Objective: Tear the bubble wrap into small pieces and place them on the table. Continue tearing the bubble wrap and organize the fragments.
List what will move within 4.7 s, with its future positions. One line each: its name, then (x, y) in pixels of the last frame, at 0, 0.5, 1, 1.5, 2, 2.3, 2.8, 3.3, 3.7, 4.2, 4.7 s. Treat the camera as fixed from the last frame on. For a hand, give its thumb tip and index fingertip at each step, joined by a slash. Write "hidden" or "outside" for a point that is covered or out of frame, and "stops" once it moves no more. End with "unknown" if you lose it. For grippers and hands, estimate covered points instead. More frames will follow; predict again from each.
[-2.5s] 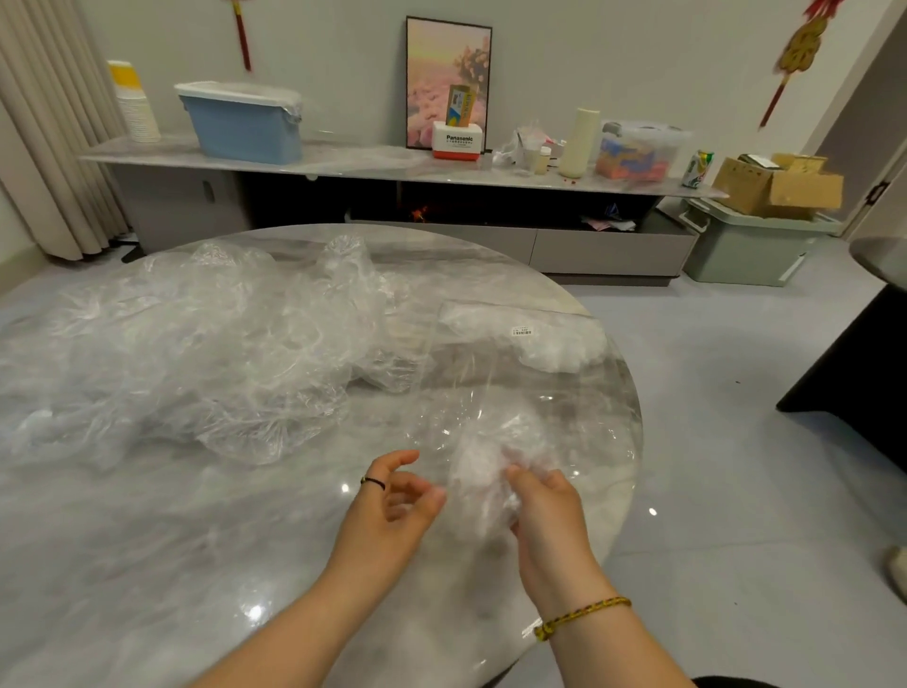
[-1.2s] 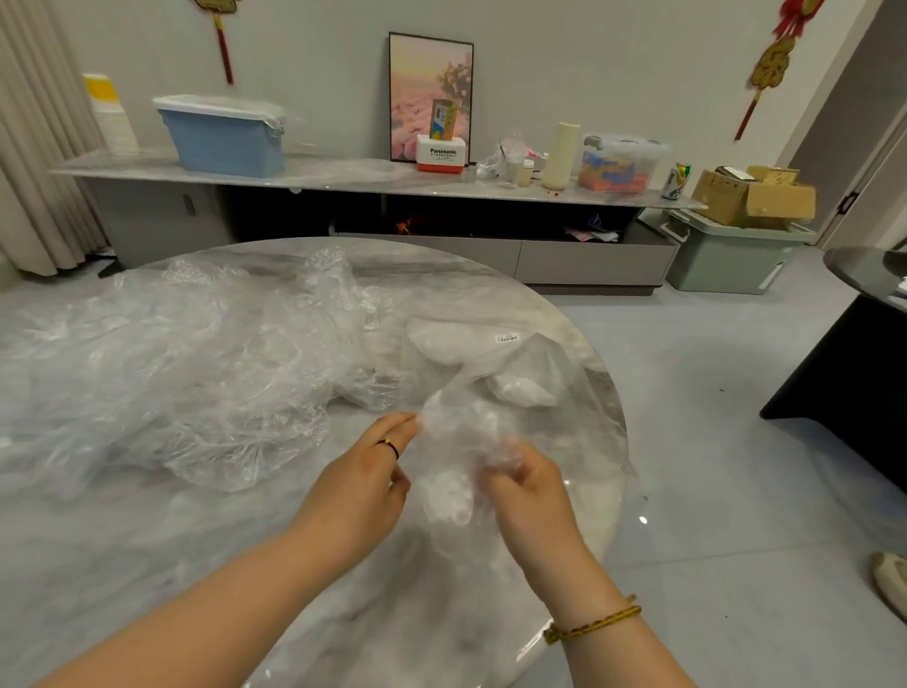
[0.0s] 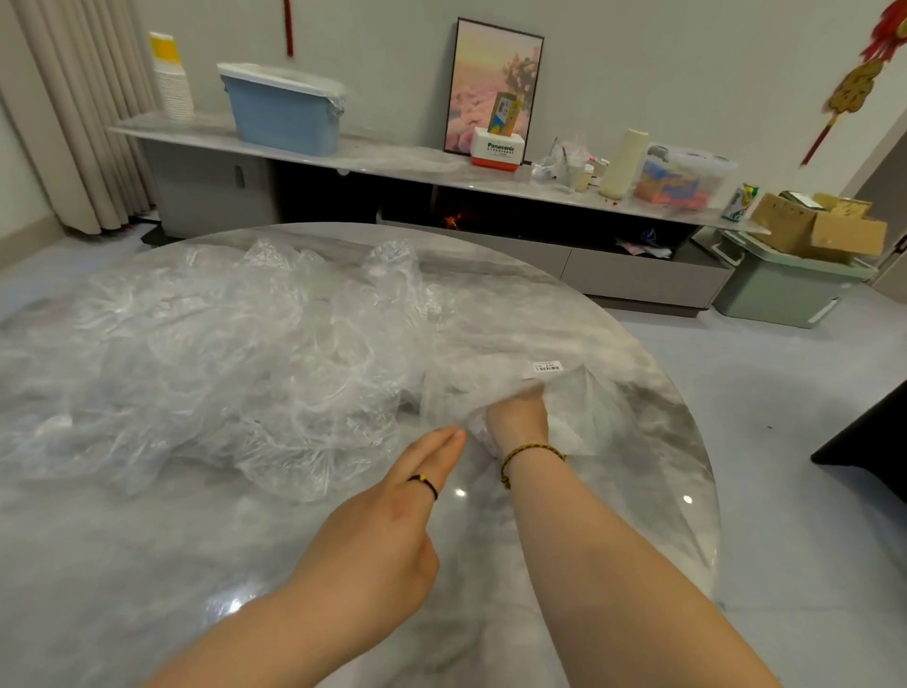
clear plastic storage bag: (553, 433) (550, 432) (552, 432) (554, 420) (572, 416) stops
clear elastic plastic cover: (499, 397) (499, 387) (487, 387) (498, 374) (513, 369) stops
clear elastic plastic cover: hidden hidden hidden hidden hidden hidden (370, 373) (354, 381) (350, 522) (342, 636) (337, 596)
left hand: (426, 516)/(467, 402) (425, 514)/(465, 406) (423, 514)/(464, 411) (433, 517)/(483, 426) (481, 504)/(494, 433) (447, 514)/(458, 477) (252, 595)/(271, 480) (235, 584)/(244, 452) (290, 573)/(286, 479) outside (259, 645)/(252, 678)
right hand: (505, 404)/(524, 389) (510, 383)/(518, 384) (486, 411)/(489, 403) (503, 397)/(505, 369) (529, 424)/(514, 412) (505, 477)/(539, 503) (405, 401)/(370, 354) (391, 363)/(390, 362) (409, 595)/(398, 587) outside (439, 670)/(438, 674)

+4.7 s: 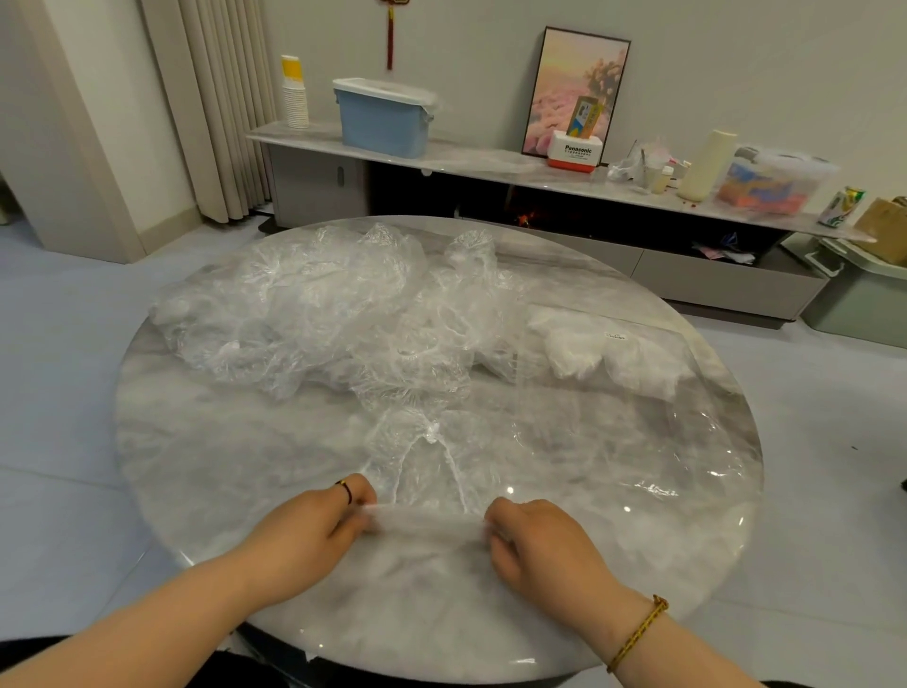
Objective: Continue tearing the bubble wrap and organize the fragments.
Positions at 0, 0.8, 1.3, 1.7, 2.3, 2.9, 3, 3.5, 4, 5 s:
clear elastic plastic cover: (425, 475) (424, 493) (428, 493) (426, 489) (415, 491) (418, 484) (423, 483) (442, 499) (453, 499) (439, 501)
left hand: (370, 499)/(368, 513) (375, 442)/(362, 422) (413, 518)/(404, 516) (414, 497)/(421, 425) (374, 464)/(372, 446) (399, 468)/(372, 497) (419, 471)/(396, 500) (419, 508)/(415, 490) (438, 460)/(437, 458) (456, 495)/(441, 434)
right hand: (496, 537)/(494, 545) (487, 461)/(492, 444) (432, 511)/(425, 505) (428, 472)/(423, 470) (455, 489)/(445, 481) (414, 564)/(409, 577) (423, 551)/(415, 561) (466, 454)/(463, 473) (468, 471)/(468, 446) (444, 535)/(444, 537)

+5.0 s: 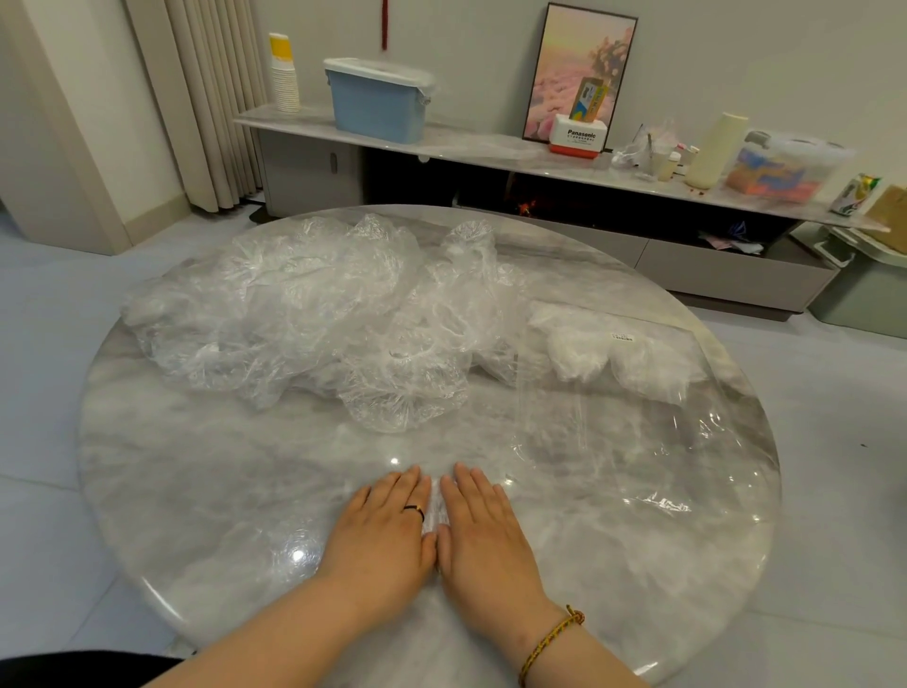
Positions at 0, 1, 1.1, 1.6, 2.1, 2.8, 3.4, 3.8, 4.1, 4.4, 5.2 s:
clear plastic storage bag: (624, 400) (624, 400) (624, 400) (624, 400) (625, 394) (620, 406) (603, 406) (604, 406) (615, 404) (630, 401) (632, 404)
clear elastic plastic cover: (434, 522) (545, 447) (586, 444) (717, 439) (634, 460) (572, 385) (558, 367) (567, 371) (583, 372) (604, 360) (594, 358)
left hand: (452, 521)/(436, 447) (536, 454)/(527, 439) (531, 432)/(533, 423) (560, 468)/(553, 444) (537, 461)/(547, 387) (529, 467)/(564, 387) (501, 456)/(532, 376) (492, 453)/(531, 390) (502, 461)/(532, 386) (523, 443)/(538, 382) (347, 459)/(345, 398)
right hand: (439, 559)/(439, 557) (542, 461)/(543, 462) (577, 453)/(585, 460) (702, 445)/(715, 449) (644, 453)/(640, 463) (580, 393)/(586, 362) (552, 378)/(539, 373) (558, 374)/(555, 359) (567, 378)/(573, 344) (583, 384)/(595, 344) (468, 420)/(486, 438)

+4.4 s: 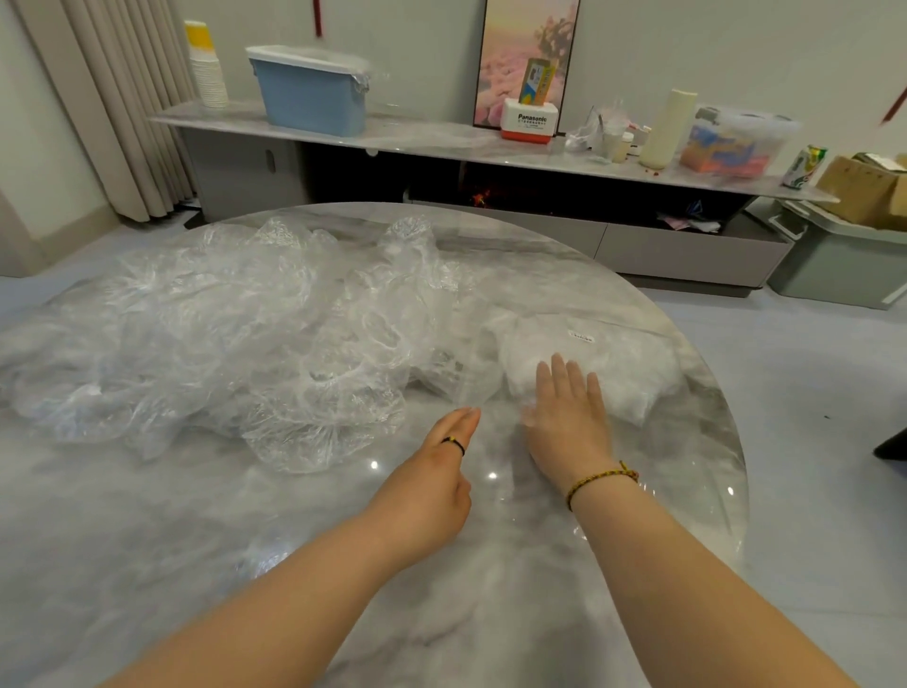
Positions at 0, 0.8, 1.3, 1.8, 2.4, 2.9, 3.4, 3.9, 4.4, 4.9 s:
clear elastic plastic cover: hidden (356, 369) (356, 369) (319, 381) (364, 566) (361, 583) (363, 575) (363, 548) (370, 591) (408, 584)
left hand: (462, 473)/(477, 399) (252, 513)/(253, 437) (240, 524)/(237, 445) (240, 479)/(214, 398) outside/(278, 675) (264, 620)/(337, 605) (256, 616)/(249, 616) outside/(331, 566) (307, 551)/(278, 562) (368, 548)/(386, 535)
right hand: (532, 394)/(543, 347) (385, 461)/(410, 478) (357, 409)/(338, 382) (331, 379)/(328, 374) outside outside/(407, 683) (448, 669)/(430, 640) (456, 570)/(443, 605) (438, 568)/(439, 609) (465, 548)/(468, 567)

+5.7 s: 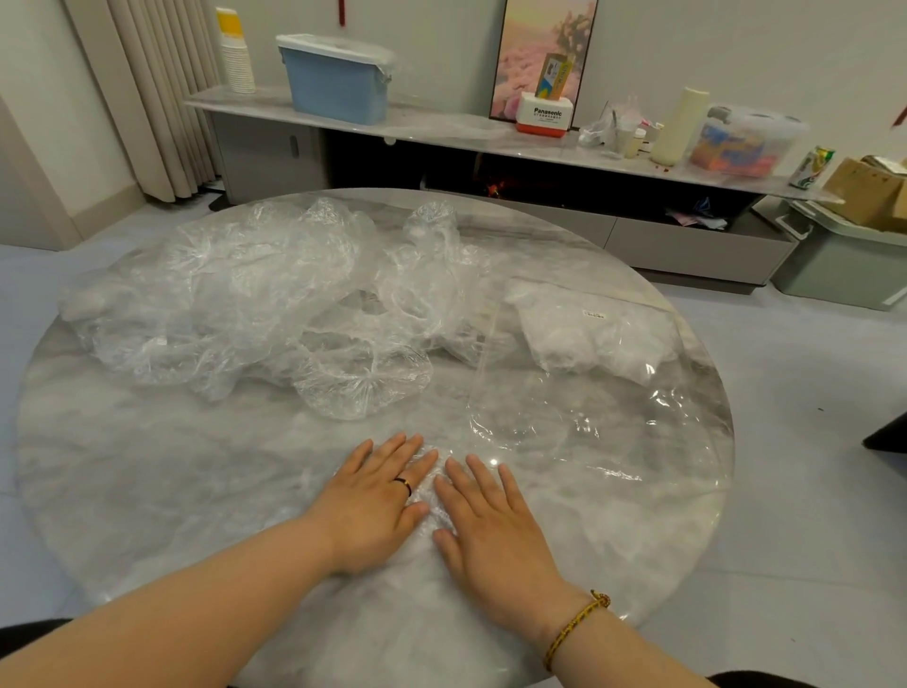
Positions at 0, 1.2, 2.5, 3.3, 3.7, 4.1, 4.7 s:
clear elastic plastic cover: (429, 504) (371, 503) (363, 500) (391, 503) (390, 496) (399, 483) (465, 447)
left hand: (428, 504)/(442, 428) (331, 503)/(382, 492) (371, 477)/(359, 413) (389, 524)/(373, 526) (386, 459)/(378, 420) (391, 469)/(363, 472) (454, 454)/(448, 449)
right hand: (442, 497)/(443, 507) (409, 579)/(399, 578) (386, 501)/(379, 494) (416, 502)/(401, 425) (421, 469)/(419, 429) (435, 462)/(442, 456) (466, 440)/(483, 414)

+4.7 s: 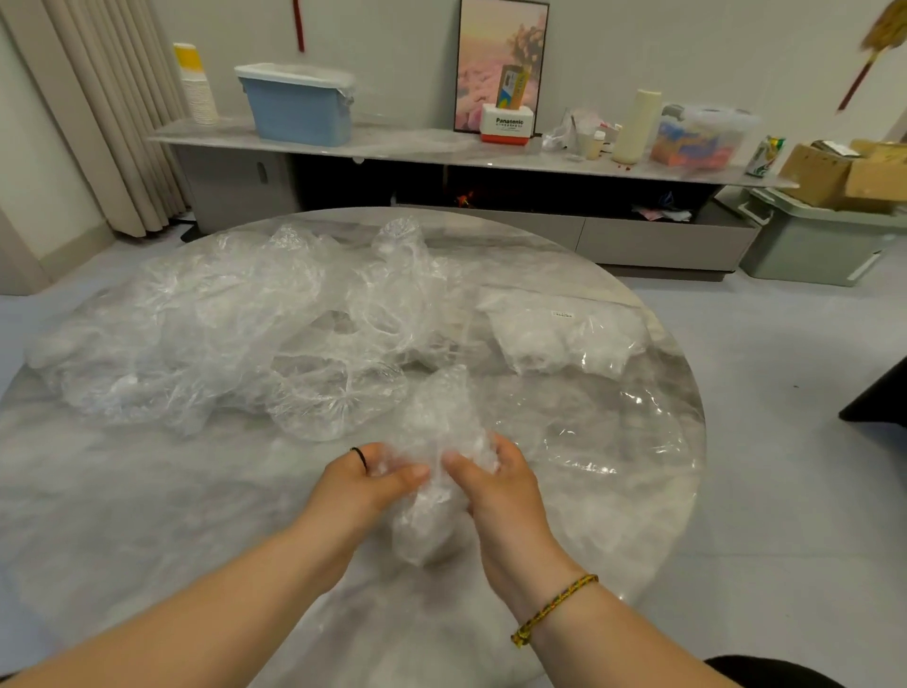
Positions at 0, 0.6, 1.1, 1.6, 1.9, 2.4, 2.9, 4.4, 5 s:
clear plastic storage bag: (570, 376) (570, 376) (570, 376) (560, 379) (554, 384) (528, 376) (528, 368) (557, 366) (557, 366)
clear elastic plastic cover: (437, 457) (590, 421) (576, 428) (480, 463) (494, 389) (494, 344) (492, 341) (517, 323) (517, 323)
left hand: (426, 465)/(419, 460) (489, 408)/(487, 406) (473, 405)/(473, 378) (446, 431)/(478, 353) (445, 451)/(473, 376) (436, 439)/(445, 359) (441, 427)/(453, 349) (318, 447)/(326, 403) (226, 515)/(267, 423)
right hand: (436, 450)/(453, 422) (600, 413)/(593, 401) (589, 414)/(575, 404) (513, 443)/(477, 401) (505, 405)/(520, 347) (507, 326)/(497, 329) (454, 338)/(459, 308) (367, 431)/(368, 439) (361, 468)/(351, 444)

